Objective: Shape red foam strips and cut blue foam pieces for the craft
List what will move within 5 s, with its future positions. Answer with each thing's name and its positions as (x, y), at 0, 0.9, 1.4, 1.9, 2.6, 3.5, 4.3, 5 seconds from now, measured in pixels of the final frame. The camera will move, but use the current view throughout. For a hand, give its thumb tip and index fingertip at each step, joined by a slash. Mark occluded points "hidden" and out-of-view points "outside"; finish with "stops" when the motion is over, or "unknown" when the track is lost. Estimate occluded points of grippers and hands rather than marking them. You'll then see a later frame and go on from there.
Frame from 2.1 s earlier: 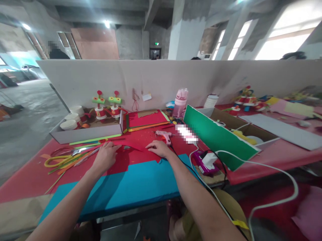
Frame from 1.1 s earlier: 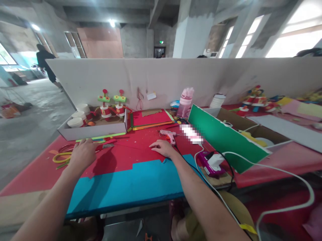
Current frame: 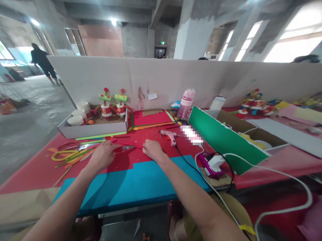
red utility knife: (115, 151) (112, 151) (109, 151) (109, 151) (110, 151) (114, 151) (131, 154) (134, 154)
left hand: (114, 152)/(121, 146) (111, 152)/(118, 147) (109, 152)/(115, 147) (108, 152)/(115, 147) (108, 152)/(116, 147) (113, 153)/(118, 148) (131, 154)/(137, 149) (133, 153)/(140, 150)
right hand: (144, 147)/(144, 148) (146, 146)/(145, 148) (146, 146)/(145, 149) (146, 146)/(145, 148) (146, 146)/(145, 148) (145, 146)/(145, 148) (154, 148)/(151, 147) (155, 148)/(150, 148)

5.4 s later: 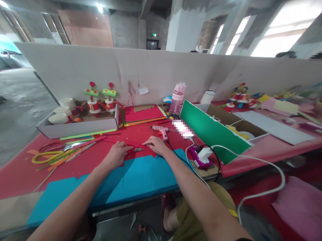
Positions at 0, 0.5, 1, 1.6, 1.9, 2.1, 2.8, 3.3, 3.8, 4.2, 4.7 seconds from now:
red utility knife: (126, 153) (132, 153) (124, 150) (129, 154) (132, 155) (132, 155) (82, 154) (80, 156) stops
red foam strip: (130, 146) (130, 146) (138, 145) (139, 148) (140, 149) (141, 149) (125, 143) (128, 136) (118, 142) (125, 145) (132, 145)
red foam strip: hidden hidden hidden hidden hidden hidden hidden hidden (107, 117) (124, 146) (135, 148)
left hand: (127, 150)/(134, 147) (131, 152)/(139, 148) (123, 150)/(131, 145) (128, 153)/(137, 149) (132, 153)/(140, 149) (132, 152)/(140, 149) (85, 150)/(91, 144) (124, 136)/(125, 138) (121, 127)/(120, 130) (131, 135)/(125, 139) (124, 130)/(125, 136)
right hand: (147, 144)/(142, 144) (147, 144)/(142, 144) (151, 139)/(144, 138) (150, 148)/(146, 149) (150, 148)/(146, 149) (150, 148)/(145, 149) (135, 134)/(133, 135) (131, 132)/(126, 131) (128, 130)/(127, 130) (132, 128)/(133, 129) (126, 140)/(129, 146)

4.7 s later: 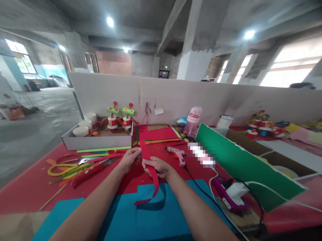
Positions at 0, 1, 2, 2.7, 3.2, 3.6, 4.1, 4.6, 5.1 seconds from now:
red foam strip: (149, 167) (146, 165) (144, 181) (145, 179) (145, 172) (150, 175) (152, 178) (154, 182) (155, 183)
red foam strip: (151, 171) (148, 168) (146, 183) (147, 183) (163, 171) (166, 178) (169, 195) (167, 203) (172, 196)
left hand: (142, 149)/(141, 155) (139, 146)/(137, 152) (141, 147)/(139, 153) (140, 147)/(139, 153) (136, 147)/(133, 151) (137, 143)/(136, 151) (145, 153)/(142, 155) (143, 153)/(141, 156) (141, 158)/(143, 157)
right hand: (143, 160)/(144, 167) (145, 154)/(144, 159) (145, 152)/(141, 157) (141, 159)/(139, 160) (153, 146)/(153, 149) (143, 156)/(142, 158) (142, 157)/(142, 160) (143, 155)/(143, 159) (142, 159)/(143, 163)

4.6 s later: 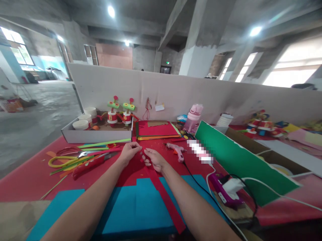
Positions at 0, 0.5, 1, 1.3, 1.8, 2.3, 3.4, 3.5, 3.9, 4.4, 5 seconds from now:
red foam strip: (165, 195) (169, 189) (169, 190) (168, 189) (165, 190) (161, 193) (161, 194) (161, 190) (164, 189) (164, 189) (161, 189)
left hand: (143, 148)/(140, 150) (141, 153)/(142, 151) (140, 154)/(142, 156) (140, 153)/(138, 153) (142, 153)/(139, 152) (141, 150)/(140, 149) (142, 149)/(138, 150) (141, 148)/(137, 149) (142, 148)/(138, 150) (142, 150)/(142, 150) (142, 147)/(140, 149)
right hand: (142, 150)/(142, 153) (142, 153)/(143, 157) (140, 155)/(140, 161) (136, 157)/(139, 160) (136, 155)/(137, 161) (140, 150)/(139, 156) (138, 153)/(140, 157) (137, 153)/(140, 156) (140, 150)/(139, 155) stops

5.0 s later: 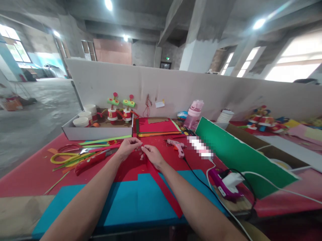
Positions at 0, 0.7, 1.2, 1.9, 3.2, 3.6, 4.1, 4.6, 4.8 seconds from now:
red foam strip: (152, 171) (147, 165) (150, 170) (150, 164) (151, 167) stops
red foam strip: (162, 183) (153, 176) (159, 181) (159, 161) (164, 164) stops
left hand: (143, 143)/(141, 146) (133, 134)/(131, 137) (139, 138)/(137, 140) (136, 135)/(134, 138) (135, 136)/(134, 136) (133, 135)/(132, 136) (135, 135)/(133, 137) (132, 133)/(132, 136) (141, 141)/(140, 142)
right hand: (141, 146)/(139, 151) (138, 153)/(140, 156) (139, 150)/(138, 153) (139, 145)/(142, 140) (140, 145)/(142, 145) (140, 143)/(143, 147) (141, 143)/(143, 146) (142, 142)/(145, 141) (143, 142)/(145, 140)

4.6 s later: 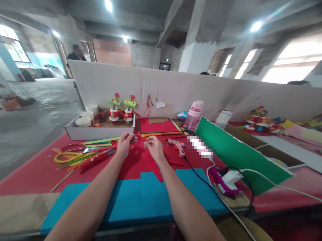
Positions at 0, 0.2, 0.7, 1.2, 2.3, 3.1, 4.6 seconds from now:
left hand: (135, 133)/(134, 136) (144, 140)/(143, 141) (144, 141)/(141, 145) (144, 141)/(142, 145) (135, 135)/(134, 135) (142, 140)/(138, 144) (139, 137)/(137, 139)
right hand: (145, 142)/(147, 140) (145, 142)/(147, 139) (145, 143)/(146, 141) (144, 142)/(146, 142) (144, 143)/(144, 146) (142, 143)/(143, 146) (144, 145)/(147, 143)

